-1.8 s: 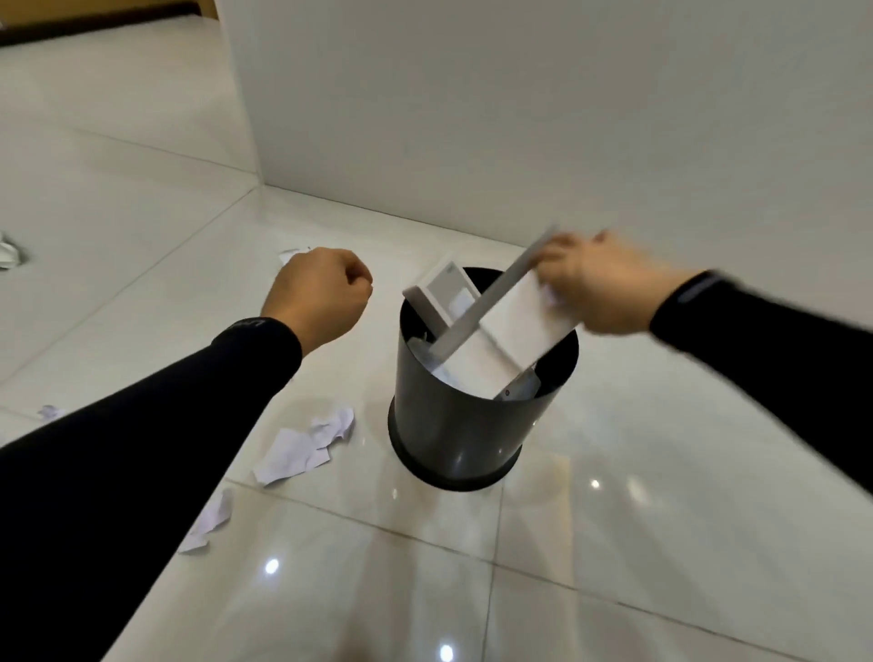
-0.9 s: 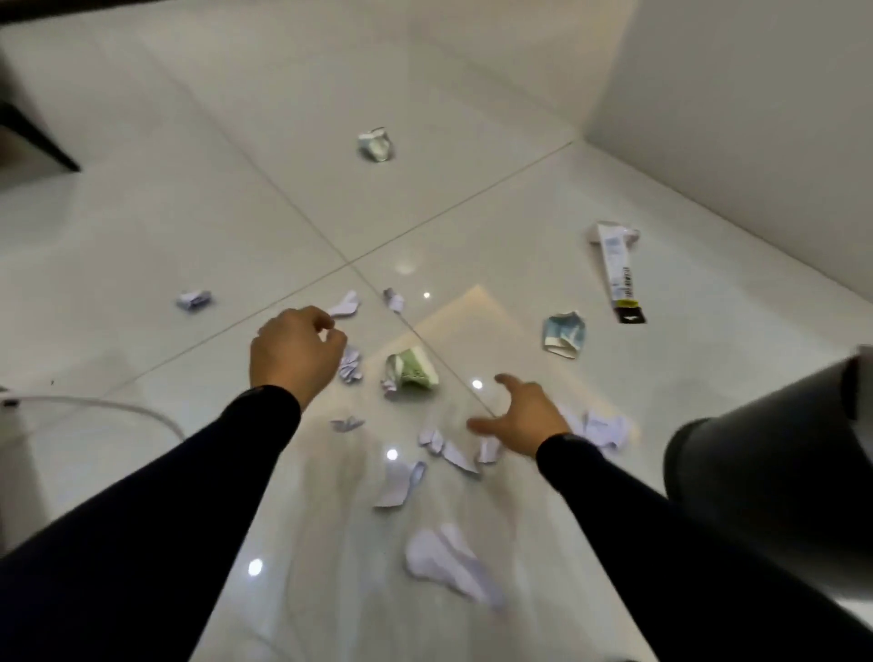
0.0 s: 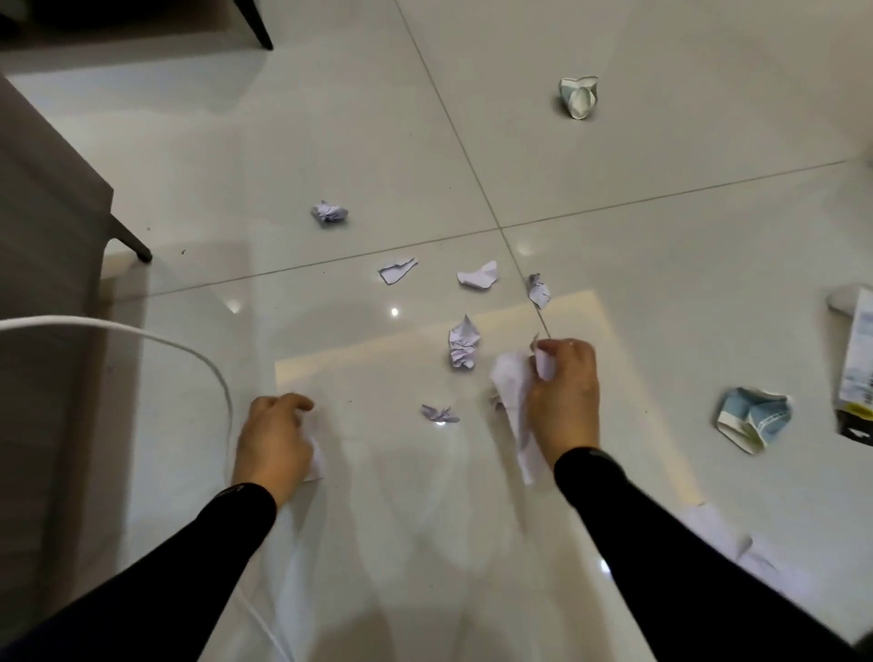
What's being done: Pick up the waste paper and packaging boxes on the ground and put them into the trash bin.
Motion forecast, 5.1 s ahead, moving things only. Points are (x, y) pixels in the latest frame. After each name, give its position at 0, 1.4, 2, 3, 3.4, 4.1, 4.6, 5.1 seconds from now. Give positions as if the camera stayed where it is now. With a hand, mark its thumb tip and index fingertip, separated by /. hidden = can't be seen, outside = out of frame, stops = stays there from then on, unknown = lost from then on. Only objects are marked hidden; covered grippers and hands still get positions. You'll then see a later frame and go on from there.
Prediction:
crushed green paper cup: hidden (521, 250) (490, 266) (525, 297) (552, 313) outside hidden outside
long white paper scrap: (518, 403) (533, 244) (498, 248) (516, 335) (536, 364) outside outside outside
crumpled paper ball: (329, 213) (329, 213) (322, 210) (423, 395) (493, 360) outside outside hidden
crumpled paper wad: (464, 344) (431, 277) (375, 212) hidden hidden hidden hidden hidden
small white paper scrap: (397, 270) (386, 246) hidden hidden hidden hidden hidden hidden
small white paper scrap: (539, 291) (512, 290) (495, 260) hidden hidden hidden hidden hidden
left hand: (289, 428)/(306, 404) (430, 275)/(412, 227) (374, 214)/(373, 220) (432, 405)/(427, 401) (486, 349)/(495, 340) outside outside outside
right hand: (539, 366)/(536, 348) (518, 266)/(526, 268) (483, 282)/(494, 266) (531, 309)/(535, 308) (535, 339)/(540, 329) outside outside unknown

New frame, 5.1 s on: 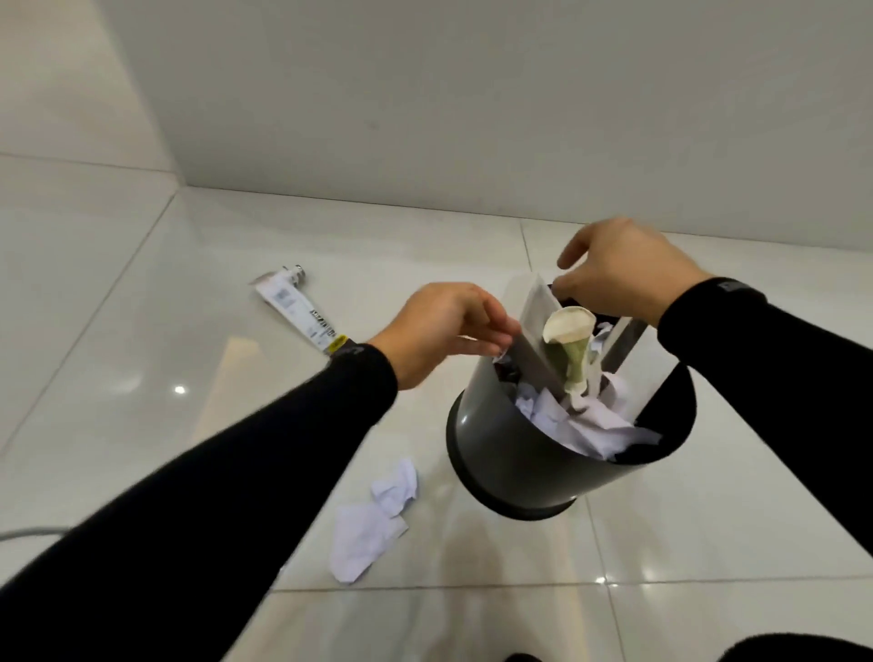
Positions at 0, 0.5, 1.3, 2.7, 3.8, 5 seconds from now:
crushed blue paper cup: (300, 427) (300, 427) (244, 371) outside outside (615, 359)
crushed blue and white paper cup: outside outside outside outside outside (585, 364)
long white and black wrapper: (300, 313) (300, 313) (300, 313) (61, 262) (6, 225) (643, 320)
large torn white paper: (372, 521) (372, 521) (344, 381) outside outside (676, 325)
left hand: (471, 329)/(498, 329) (321, 307)/(331, 318) (240, 372)/(235, 364) outside outside (582, 344)/(588, 342)
right hand: (563, 283)/(561, 272) (423, 319)/(412, 318) (346, 383)/(341, 376) (2, 221)/(9, 235) outside (645, 339)/(656, 330)

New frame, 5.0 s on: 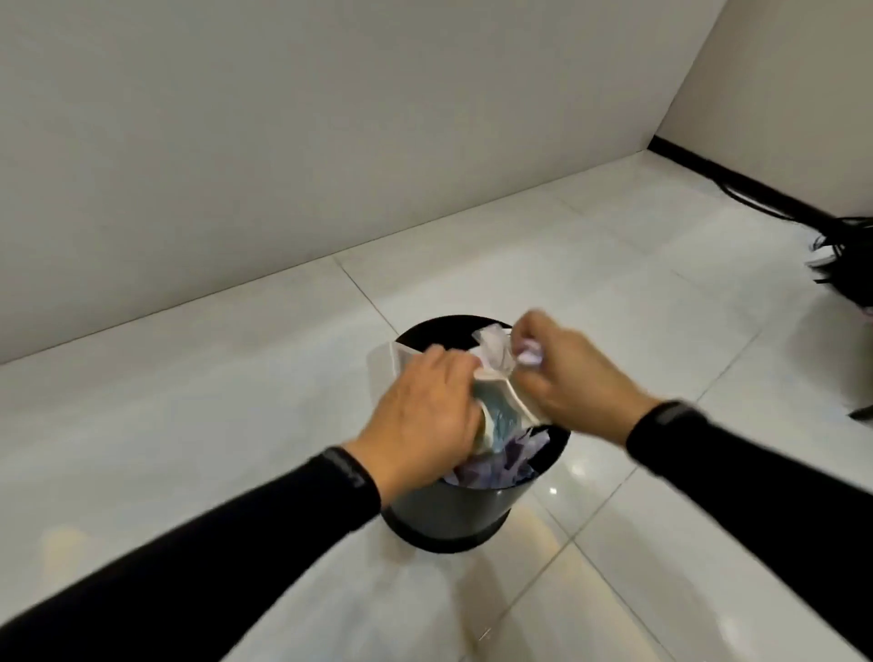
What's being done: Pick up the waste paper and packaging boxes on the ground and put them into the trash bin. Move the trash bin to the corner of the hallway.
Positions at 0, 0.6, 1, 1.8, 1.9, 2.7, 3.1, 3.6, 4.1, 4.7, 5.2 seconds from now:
crushed blue paper cup: (502, 410) (495, 448) stops
crushed blue and white paper cup: (480, 426) (470, 456) (446, 308) hidden hidden hidden hidden hidden hidden hidden hidden
large torn white paper: (529, 354) (519, 389) (547, 400) stops
left hand: (464, 396)/(466, 387) (467, 408)/(475, 343) (256, 2)/(282, 18) unknown
right hand: (508, 361)/(513, 354) (506, 369)/(517, 342) (465, 47)/(448, 92) unknown

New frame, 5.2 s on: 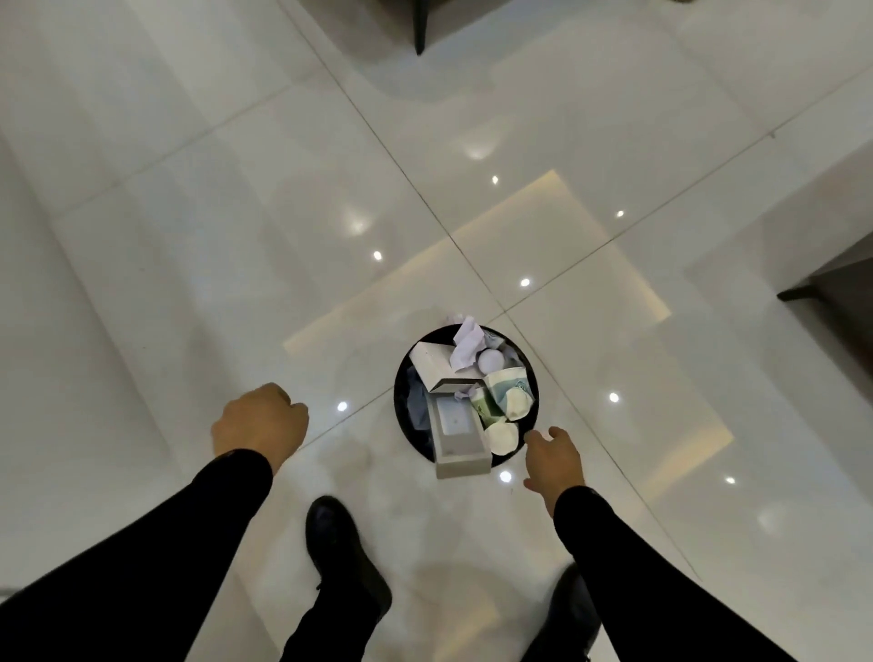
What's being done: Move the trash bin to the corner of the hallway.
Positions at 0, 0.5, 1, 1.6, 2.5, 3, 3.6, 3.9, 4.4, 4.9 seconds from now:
black round trash bin: (467, 399) (465, 398) (795, 330) hidden (745, 215) (580, 331) (584, 332) (584, 332) (584, 332) (567, 327)
small crumpled white paper: hidden hidden (456, 329) (456, 329) (456, 329) (456, 329) (456, 329) (451, 326) (592, 378) (575, 362)
left hand: (287, 407)/(286, 418) (356, 397)/(353, 397) (598, 260)/(621, 263) unknown
right hand: (527, 434)/(549, 427) (513, 454)/(501, 430) outside unknown

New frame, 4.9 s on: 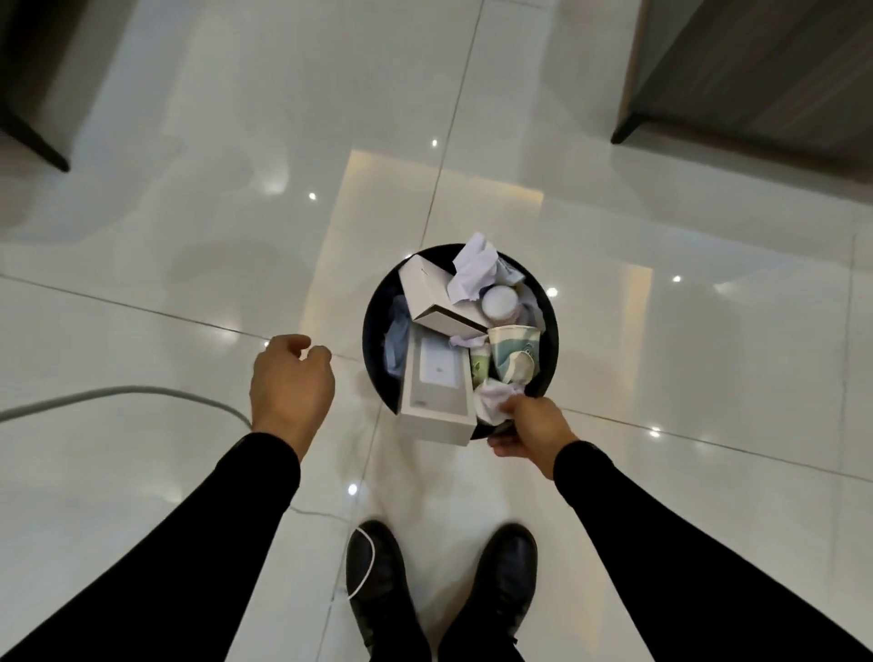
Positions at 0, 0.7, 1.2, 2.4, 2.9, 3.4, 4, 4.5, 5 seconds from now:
black round trash bin: (460, 344) hidden hidden hidden outside outside outside outside outside
small crumpled white paper: (494, 400) outside stops

